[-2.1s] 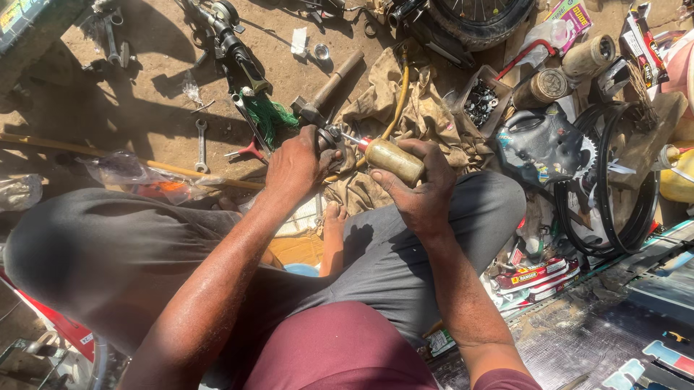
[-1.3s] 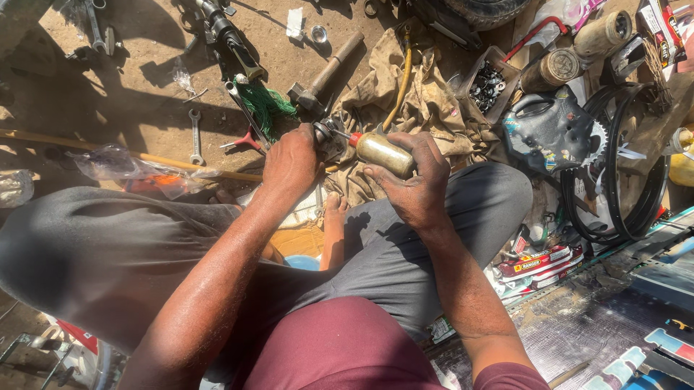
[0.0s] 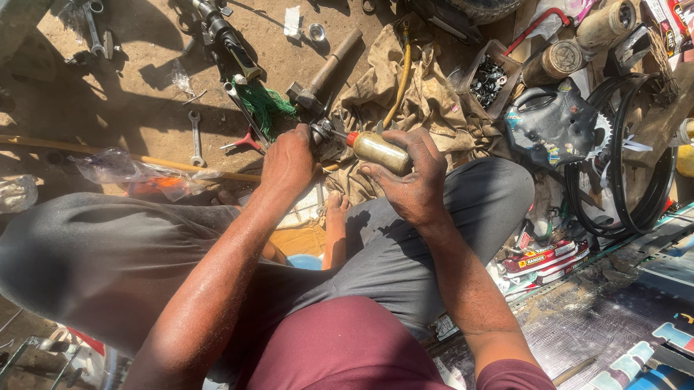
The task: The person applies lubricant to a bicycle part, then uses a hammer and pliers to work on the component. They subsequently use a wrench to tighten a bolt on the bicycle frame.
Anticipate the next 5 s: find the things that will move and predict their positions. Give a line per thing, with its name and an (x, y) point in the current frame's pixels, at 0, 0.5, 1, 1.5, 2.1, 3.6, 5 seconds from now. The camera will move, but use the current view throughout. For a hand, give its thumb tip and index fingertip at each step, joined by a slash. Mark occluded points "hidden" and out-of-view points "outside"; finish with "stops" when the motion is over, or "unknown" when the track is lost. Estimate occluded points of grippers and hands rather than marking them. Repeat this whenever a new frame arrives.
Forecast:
oil bottle with red cap: (378, 152) (399, 142) (389, 123) (386, 121) (387, 122) stops
black metal bicycle tube part: (319, 132) (310, 130) (302, 131) (302, 129) (304, 130) (306, 131) (324, 149)
left hand: (307, 157)/(302, 143) (305, 162)/(294, 137) (297, 150)/(288, 140) (300, 146)/(288, 142) (308, 144)/(291, 143) (307, 149)/(293, 147) (334, 175)/(332, 150)
right hand: (360, 169)/(383, 136) (384, 155)/(406, 127) (385, 133)/(398, 108) (388, 129)/(395, 107) (405, 122)/(400, 106) (422, 122)/(408, 105) (421, 122)/(406, 106)

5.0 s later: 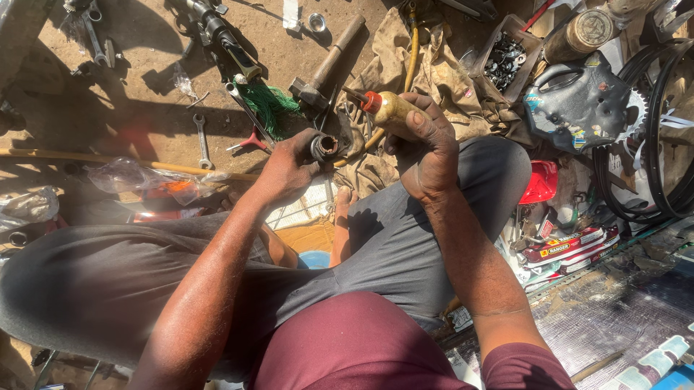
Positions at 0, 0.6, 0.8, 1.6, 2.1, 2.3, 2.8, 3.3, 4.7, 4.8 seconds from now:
oil bottle with red cap: (394, 114) (401, 112) (469, 90) (506, 72) stops
black metal bicycle tube part: (321, 147) (320, 135) (299, 126) (277, 145) (282, 128) (273, 104) (307, 106) (302, 105) (307, 106) (310, 107)
hammer with wooden handle: (326, 67) (326, 67) (326, 67) (326, 67) (327, 97) (328, 100) (389, 80) (359, 65) outside (514, 16)
left hand: (333, 174)/(330, 148) (325, 158)/(317, 142) (303, 146)/(296, 133) (284, 141)/(272, 132) (253, 144)/(239, 154) (255, 127)/(251, 133) (294, 143)/(289, 147) (292, 141)/(289, 142) (299, 136)/(298, 130) (300, 140)/(297, 144)
right hand: (418, 117)/(403, 99) (425, 114)/(410, 98) (502, 95)/(480, 74) (455, 95)/(458, 88) (348, 73)/(340, 71) (354, 97)/(357, 83) (402, 119)/(391, 110) (362, 99)/(368, 120) (426, 20)/(418, 20) (453, 51)/(452, 37)

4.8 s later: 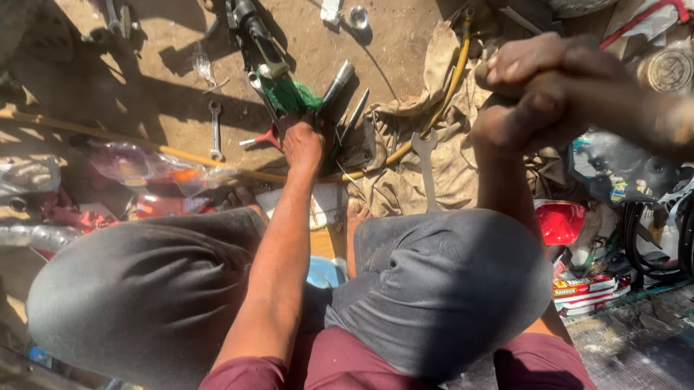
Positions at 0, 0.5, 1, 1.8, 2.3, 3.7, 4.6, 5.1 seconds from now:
black metal bicycle tube part: (331, 94) (332, 96) (374, 105) (350, 140) (348, 134) stops
hammer with wooden handle: (634, 108) (405, 44) (404, 156) stops
red-handled pliers: hidden hidden hidden hidden outside outside (336, 56) (347, 164)
long ring spanner: (266, 102) (266, 102) (266, 102) (266, 102) (266, 102) (281, 109) stops
left hand: (314, 129)/(311, 132) (321, 125)/(313, 114) (378, 143)/(366, 132) (313, 126)/(306, 122) (315, 136)/(303, 134) (294, 142)/(286, 142) (319, 114)/(308, 68) (339, 169)/(330, 167)
right hand: (523, 105)/(524, 80) (387, 98)/(388, 97) (372, 120)/(374, 110) (379, 91)/(380, 85) outside (360, 6)/outside (364, 85)/(370, 61) (380, 151)/(372, 153)

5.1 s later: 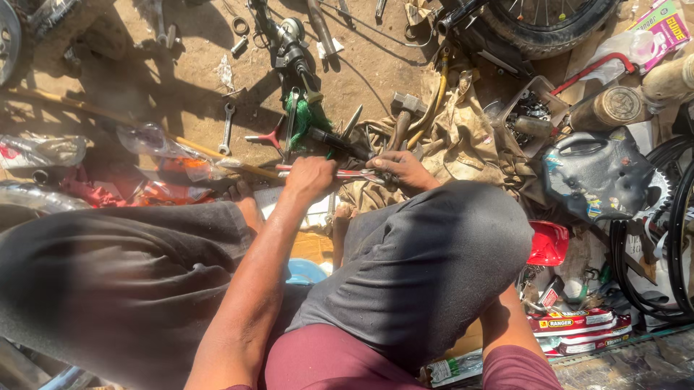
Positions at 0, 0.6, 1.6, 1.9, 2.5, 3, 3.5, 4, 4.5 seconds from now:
black metal bicycle tube part: (340, 144) (340, 144) (340, 144) (340, 144) (340, 144) (330, 138) (332, 138) (354, 125) (354, 125)
red-handled pliers: (345, 172) (313, 164) (320, 157) (317, 160) (311, 168) (304, 172) (297, 166) (315, 154) (316, 155)
left hand: (337, 177)/(330, 176) (320, 179)/(319, 182) (321, 181)/(322, 182) (313, 189)/(316, 187) (311, 194)/(318, 190) (302, 195)/(302, 184) (300, 190)/(299, 180) (317, 193)/(318, 180) (317, 189)/(319, 180)
right hand: (375, 162)/(368, 167) (376, 76)/(398, 61) (327, 154)/(326, 150) (323, 159)/(321, 154) (317, 166)/(316, 158) (348, 155)/(344, 141) (348, 149)/(344, 140) (328, 150)/(324, 143) (325, 147)/(319, 144)

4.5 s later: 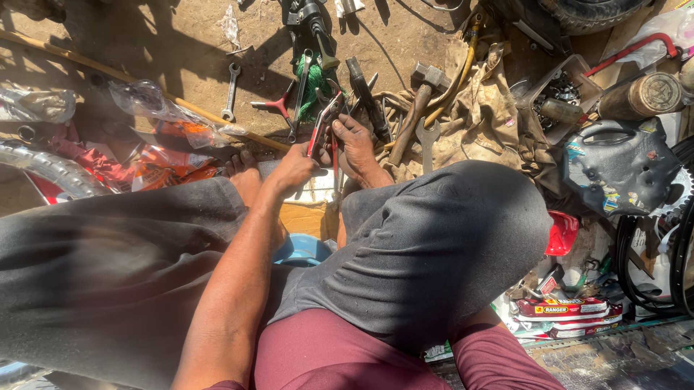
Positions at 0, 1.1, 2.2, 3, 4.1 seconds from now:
black metal bicycle tube part: (368, 100) (339, 118) stops
red-handled pliers: (324, 131) (298, 145) (299, 141) (298, 146) (299, 149)
large flat wrench: (427, 149) (427, 149) (427, 149) (430, 156) (401, 155)
left hand: (323, 169)/(325, 158) (293, 166)/(292, 160) (301, 169)/(288, 155) (299, 171)/(292, 167) (301, 171)/(294, 171)
right hand: (335, 122)/(328, 118) (357, 135)/(353, 115) (353, 135)/(356, 118) (424, 185)/(436, 161) (433, 183)/(416, 161)

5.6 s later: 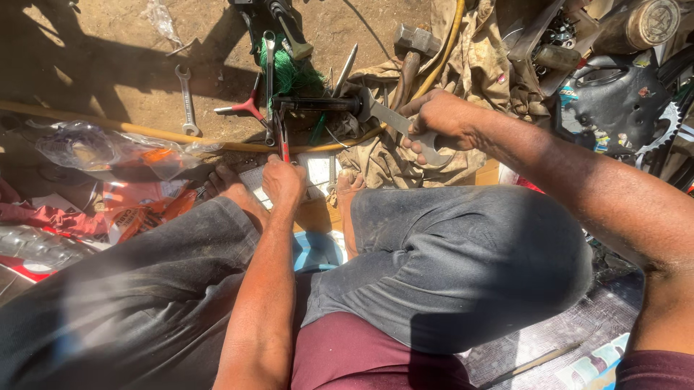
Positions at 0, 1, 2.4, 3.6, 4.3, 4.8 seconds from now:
large flat wrench: (401, 125) (386, 150) (386, 141) (383, 140) (370, 151) (378, 152)
right hand: (415, 129)/(400, 117) (395, 196)/(390, 169) (401, 152)/(384, 139) (398, 172)/(386, 151) (385, 198)/(381, 172) (395, 212)/(387, 184)

